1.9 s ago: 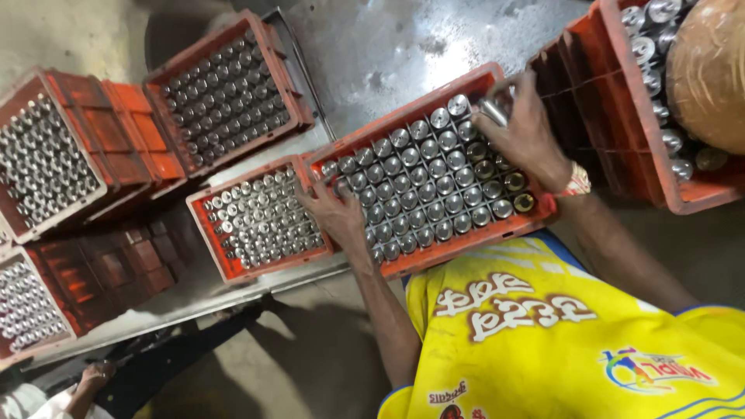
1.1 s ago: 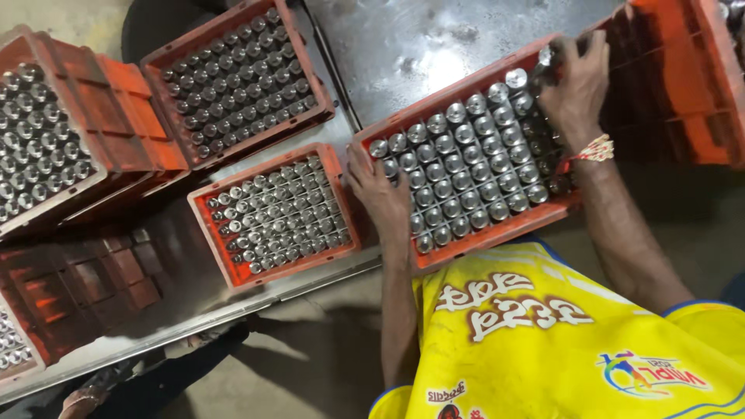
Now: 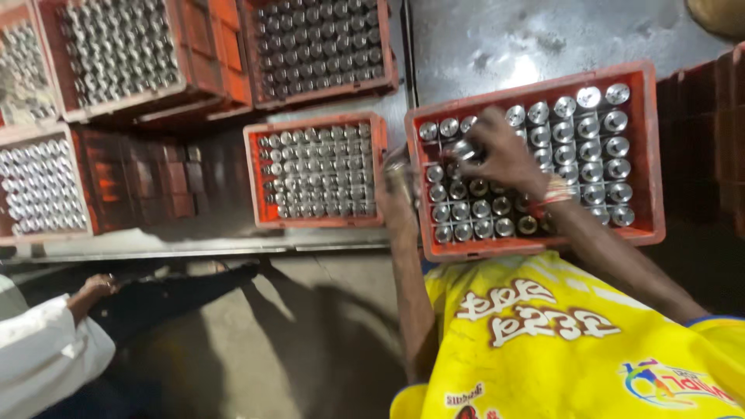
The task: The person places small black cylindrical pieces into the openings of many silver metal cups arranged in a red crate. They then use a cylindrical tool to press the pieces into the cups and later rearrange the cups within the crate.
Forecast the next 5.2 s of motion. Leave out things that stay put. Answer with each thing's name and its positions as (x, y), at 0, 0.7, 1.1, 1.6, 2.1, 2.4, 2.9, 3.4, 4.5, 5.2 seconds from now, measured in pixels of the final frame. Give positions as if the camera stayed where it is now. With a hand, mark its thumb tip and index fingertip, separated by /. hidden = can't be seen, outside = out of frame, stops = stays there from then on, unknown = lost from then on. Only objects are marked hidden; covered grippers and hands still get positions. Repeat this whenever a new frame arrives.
silver metal cup: (398, 177) (426, 162) (448, 154) hidden hidden hidden hidden hidden hidden hidden
silver metal cup: hidden hidden hidden (471, 144) (429, 159) (465, 152) hidden hidden hidden hidden
silver metal cup: hidden hidden hidden (494, 144) (541, 149) (496, 152) (515, 142) hidden hidden hidden
left hand: (424, 174)/(409, 160) (433, 171)/(429, 148) (448, 158)/(455, 141) (465, 155)/(481, 134) (426, 154)/(424, 131) (477, 156)/(468, 132) (488, 155)/(498, 133) (497, 149)/(512, 127) (506, 145)/(497, 117) (540, 149)/(564, 120)
right hand: (462, 159)/(466, 133) (446, 174)/(452, 149) (463, 153)/(467, 134) (484, 154)/(501, 129) (553, 142)/(557, 119) (486, 158)/(506, 137) (531, 141)/(550, 122) (556, 146)/(578, 125) (577, 140)/(609, 119) (651, 129)/(645, 111)

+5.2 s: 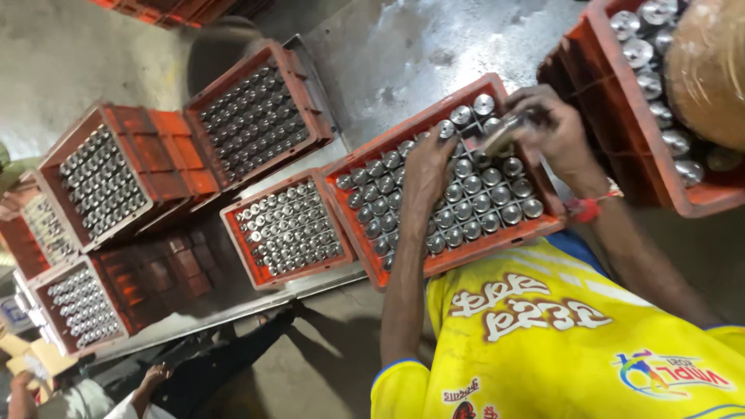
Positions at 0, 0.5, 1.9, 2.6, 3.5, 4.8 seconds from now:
silver metal cup: (501, 135) (472, 143) hidden hidden hidden hidden
silver metal cup: (449, 144) (431, 154) hidden hidden hidden hidden
silver metal cup: hidden hidden (546, 129) (497, 129) (490, 128) (490, 128)
left hand: (449, 161)/(457, 132) (441, 147)/(430, 127) (369, 213)/(361, 206) (381, 218)/(359, 207) (371, 220)/(357, 210) (392, 216)/(381, 192)
right hand: (514, 128)/(508, 110) (469, 156)/(468, 134) (525, 142)/(537, 122) (498, 137)/(493, 122) (404, 185)/(397, 165) (426, 193)/(430, 167)

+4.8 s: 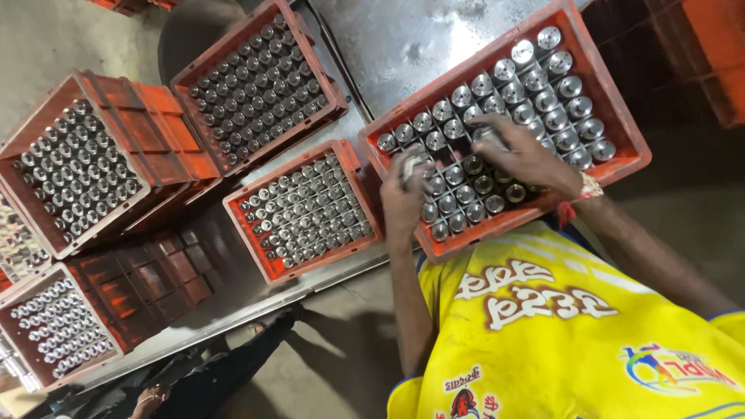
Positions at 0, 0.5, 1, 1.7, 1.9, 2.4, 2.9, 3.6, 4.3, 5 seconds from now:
silver metal cup: (413, 166) (430, 169) hidden hidden hidden hidden hidden hidden hidden hidden
silver metal cup: (489, 140) (462, 147) hidden hidden hidden hidden hidden hidden hidden hidden
left hand: (440, 178)/(427, 152) (445, 165)/(439, 154) (474, 143)/(481, 128) (482, 147)/(469, 129) (480, 146)/(467, 126) (478, 148)/(470, 125) (508, 121)/(524, 101) (502, 131)/(495, 101) (515, 138)/(510, 111) (544, 130)/(538, 103)
right hand: (478, 149)/(479, 121) (468, 147)/(468, 126) (489, 136)/(502, 105) (498, 137)/(504, 115) (502, 139)/(499, 117) (526, 113)/(532, 92) (539, 118)/(557, 91) (547, 116)/(545, 92) (547, 122)/(546, 104) (555, 132)/(562, 97)

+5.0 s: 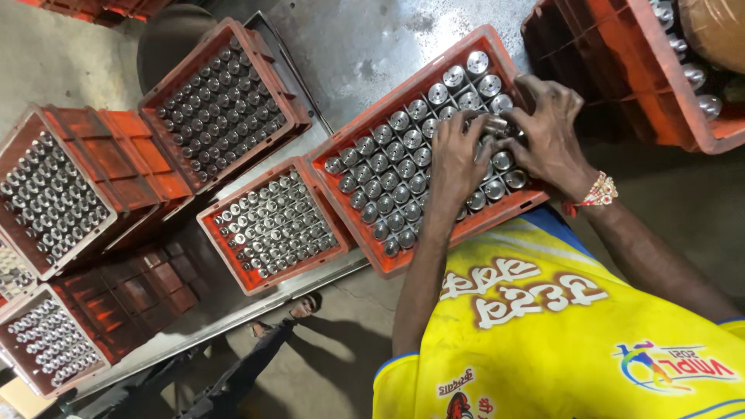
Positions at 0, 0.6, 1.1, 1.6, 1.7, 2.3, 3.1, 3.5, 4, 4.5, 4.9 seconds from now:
silver metal cup: hidden hidden hidden hidden hidden (357, 233) (373, 228) (370, 215) hidden hidden hidden
left hand: (491, 143)/(483, 118) (413, 180)/(403, 166) (374, 215)/(362, 210) (373, 214)/(361, 210) (378, 214)/(361, 209) (360, 250)/(339, 241) (375, 223)/(367, 211) (376, 209)/(370, 195) (404, 192)/(401, 180) (409, 205)/(398, 185) (417, 199)/(413, 178)
right hand: (502, 144)/(504, 111) (500, 124)/(510, 98) (520, 117)/(534, 96) (511, 117)/(516, 108) (513, 109)/(513, 106) (394, 206)/(399, 189) (402, 217)/(392, 198) (394, 213)/(388, 196) (430, 195)/(435, 169) (431, 200)/(432, 180) (442, 178)/(446, 159)

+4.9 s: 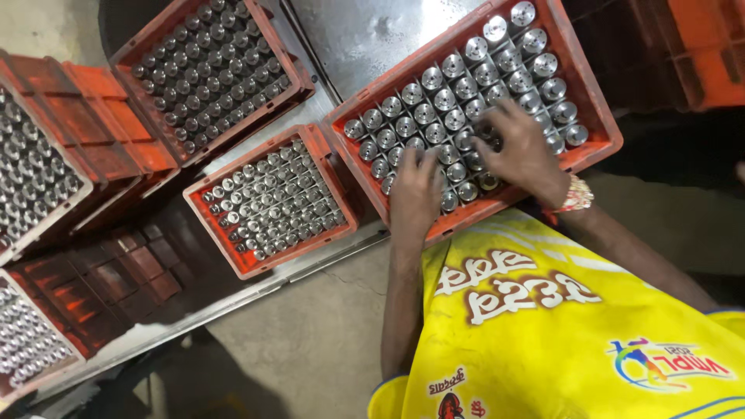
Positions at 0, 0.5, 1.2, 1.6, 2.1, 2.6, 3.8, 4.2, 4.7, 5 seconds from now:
silver metal cup: hidden hidden hidden (526, 108) (572, 98) (527, 108) hidden hidden hidden hidden
silver metal cup: hidden hidden hidden hidden hidden hidden hidden hidden (404, 201) (387, 246)
silver metal cup: hidden hidden hidden hidden hidden hidden hidden hidden (423, 187) (457, 173)
left hand: (441, 169)/(438, 145) (456, 159)/(455, 134) (467, 155)/(463, 142) (498, 156)/(503, 120) (501, 144)/(503, 115) (486, 138)/(493, 115) (507, 122)/(510, 98) (409, 204)/(390, 196) (416, 200)/(393, 188) (379, 254)/(365, 230)
right hand: (469, 145)/(476, 125) (493, 148)/(500, 113) (485, 162)/(481, 131) (530, 126)/(540, 95) (581, 106)/(589, 75) (540, 126)/(526, 107) (549, 110)/(552, 87) (453, 190)/(452, 180) (441, 193)/(420, 179) (458, 164)/(441, 152)

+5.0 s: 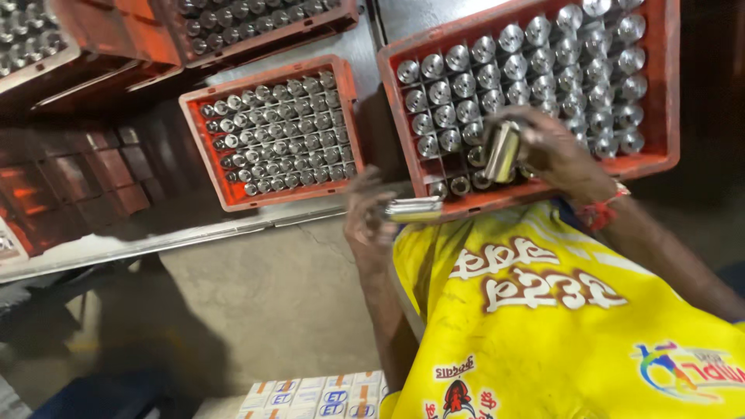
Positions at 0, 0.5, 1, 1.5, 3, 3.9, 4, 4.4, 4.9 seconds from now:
silver metal cup: (413, 209) (438, 181) hidden hidden hidden hidden hidden hidden hidden
silver metal cup: (503, 152) (456, 173) hidden hidden hidden hidden hidden hidden hidden
silver metal cup: hidden hidden (471, 153) (432, 176) hidden hidden hidden hidden hidden
silver metal cup: hidden hidden (497, 150) (553, 150) hidden hidden hidden hidden hidden
silver metal cup: hidden hidden hidden hidden hidden (579, 131) (584, 134) (611, 144) (593, 131)
left hand: (404, 215)/(393, 186) (447, 190)/(439, 164) (459, 166)/(479, 144) (435, 180)/(436, 152) (514, 169)/(515, 141) (548, 138)/(555, 130) (551, 147)/(560, 128) (562, 144)/(557, 112) (563, 158)/(569, 128)
right hand: (509, 143)/(491, 126) (457, 186)/(451, 163) (493, 162)/(514, 138) (561, 147)/(553, 130) (542, 168)/(559, 135) (562, 144)/(586, 121) (572, 149)/(598, 126) (595, 154)/(613, 121) (595, 143)/(617, 125)

